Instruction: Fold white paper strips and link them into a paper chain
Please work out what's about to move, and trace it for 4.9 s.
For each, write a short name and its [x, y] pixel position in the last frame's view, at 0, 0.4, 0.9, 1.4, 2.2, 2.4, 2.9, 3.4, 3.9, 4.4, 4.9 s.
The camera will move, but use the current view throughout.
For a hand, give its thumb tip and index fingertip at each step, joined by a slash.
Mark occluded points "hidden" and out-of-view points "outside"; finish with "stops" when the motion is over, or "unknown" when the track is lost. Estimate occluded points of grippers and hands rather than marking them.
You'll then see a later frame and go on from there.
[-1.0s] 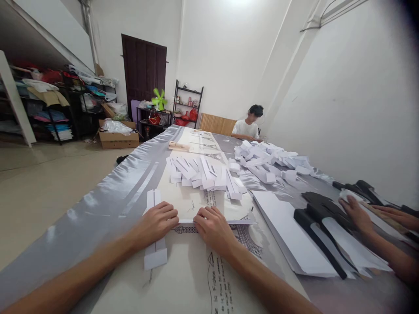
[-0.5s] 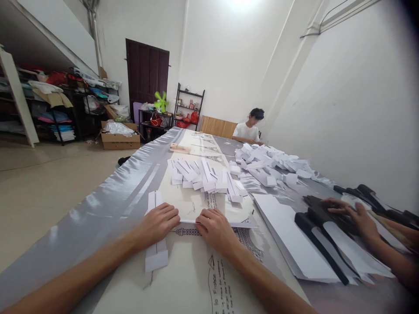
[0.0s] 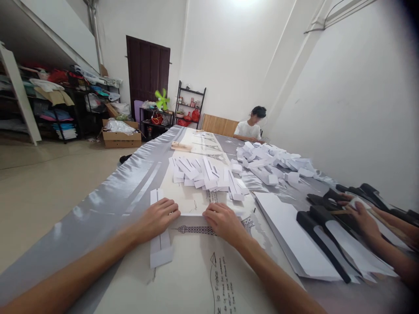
white paper strip: [192, 214] [190, 213] [197, 203] [197, 215] [196, 233] [195, 228] [191, 223] [193, 221] [191, 222] [190, 218] [188, 218]
left hand: [177, 213]/[177, 219] [178, 213]/[179, 217] [187, 208]/[180, 220] [190, 223]/[194, 221] [196, 219]/[195, 225] [193, 214]/[192, 223] [191, 209]/[185, 222] [191, 210]/[186, 222] [189, 210]/[184, 224] [189, 208]/[186, 221] [187, 208]/[186, 220]
right hand: [206, 215]/[205, 220] [206, 211]/[199, 211] [213, 200]/[210, 199] [216, 199]/[214, 205] [198, 217]/[195, 201] [198, 218]/[194, 204] [192, 232]/[185, 208] [197, 218]/[189, 212] [198, 223]/[190, 210] [198, 223]/[189, 206] [199, 223]/[190, 207]

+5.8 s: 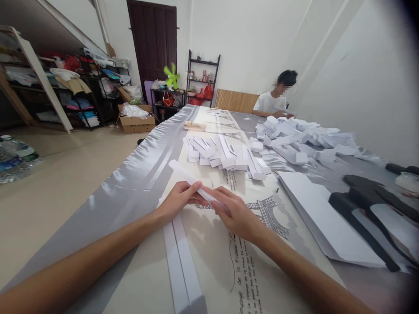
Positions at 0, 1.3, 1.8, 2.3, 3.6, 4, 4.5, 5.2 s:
white paper strip: [204, 194] [210, 200] [213, 203] [216, 206] [221, 213] stops
left hand: [204, 182]/[208, 198] [209, 193]/[207, 204] [210, 193]/[209, 201] [212, 195]/[210, 202] [212, 195]/[210, 206] [207, 187]/[198, 207] [203, 183]/[193, 205] [197, 178]/[197, 187]
right hand: [215, 201]/[202, 188] [213, 203]/[211, 207] [214, 198]/[212, 207] [214, 198]/[212, 206] [211, 205]/[217, 209] stops

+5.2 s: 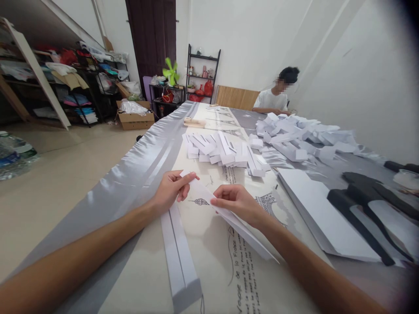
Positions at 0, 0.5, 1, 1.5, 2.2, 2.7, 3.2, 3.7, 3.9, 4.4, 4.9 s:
white paper strip: [221, 210] [221, 210] [222, 209] [222, 210] [222, 213] [222, 216] [219, 219] [218, 220] [216, 221] [214, 220] [209, 216]
left hand: [196, 173]/[196, 183] [196, 172]/[198, 182] [194, 170]/[199, 178] [195, 176]/[194, 184] [198, 198]/[202, 200] [202, 202]/[200, 208] [204, 205]/[199, 213] [203, 206]/[198, 213] [205, 208]/[199, 215] [205, 210]/[197, 217] [204, 208]/[195, 216]
right hand: [211, 204]/[214, 205] [212, 202]/[215, 204] [212, 201]/[216, 204] [214, 204]/[217, 206] [215, 210]/[218, 214] [214, 211]/[217, 215] [211, 214]/[215, 219] [211, 217]/[211, 221] stops

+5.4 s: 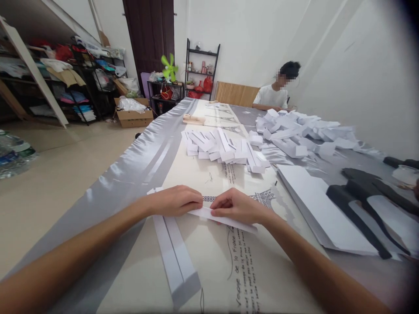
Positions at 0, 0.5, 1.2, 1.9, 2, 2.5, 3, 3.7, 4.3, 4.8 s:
white paper strip: [204, 211] [200, 206] [196, 207] [192, 205] [190, 204] [189, 199] [187, 195] [185, 194] [184, 192] [181, 193]
left hand: [202, 205]/[192, 213] [203, 201]/[194, 209] [206, 200]/[198, 208] [207, 199]/[200, 206] [207, 199]/[201, 206] [205, 197]/[201, 204] [205, 190]/[197, 199] [204, 189]/[200, 198] [204, 190]/[202, 196] [206, 191]/[204, 196]
right hand: [213, 214]/[211, 219] [212, 210]/[213, 214] [210, 208]/[211, 214] [210, 208]/[212, 211] [209, 208]/[211, 211] [209, 204]/[209, 207] [211, 200]/[210, 200] stops

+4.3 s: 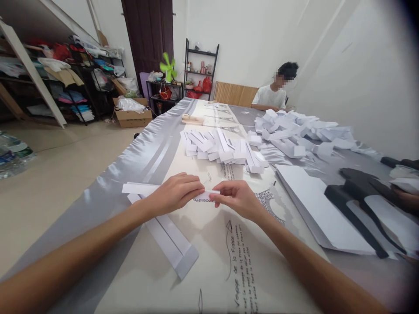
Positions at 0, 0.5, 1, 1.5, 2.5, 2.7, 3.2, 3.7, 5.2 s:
white paper strip: [182, 193] [179, 194] [177, 194] [175, 194] [176, 194] [190, 190] [202, 192] [208, 176] [220, 199]
left hand: [203, 190]/[201, 197] [205, 192]/[202, 196] [206, 194]/[204, 198] [206, 195]/[204, 199] [204, 193]/[199, 198] [197, 188]/[193, 195] [197, 191]/[191, 195] [176, 170]/[174, 175] [195, 196]/[198, 198]
right hand: [210, 198]/[209, 199] [210, 198]/[209, 198] [208, 197]/[207, 198] [208, 198]/[206, 199] [212, 195]/[207, 199] [216, 191]/[211, 193] [220, 190]/[216, 194] [246, 175]/[244, 180] [214, 197]/[208, 200]

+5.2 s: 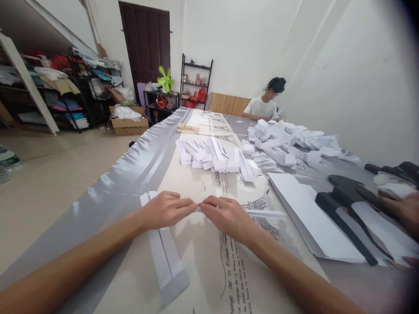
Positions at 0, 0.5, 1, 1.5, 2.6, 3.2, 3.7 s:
white paper strip: [215, 209] [215, 209] [210, 208] [206, 208] [197, 200] [196, 198] [197, 194]
left hand: [190, 206]/[192, 208] [190, 209]/[188, 213] [193, 209]/[191, 213] [195, 210]/[194, 214] [184, 197]/[184, 198] [182, 194]/[177, 202] [184, 195]/[190, 188]
right hand: [208, 207]/[203, 211] [210, 207]/[207, 215] [213, 207]/[212, 217] [210, 208]/[210, 218] [215, 200]/[216, 210] [216, 201]/[215, 208] [213, 200]/[207, 194]

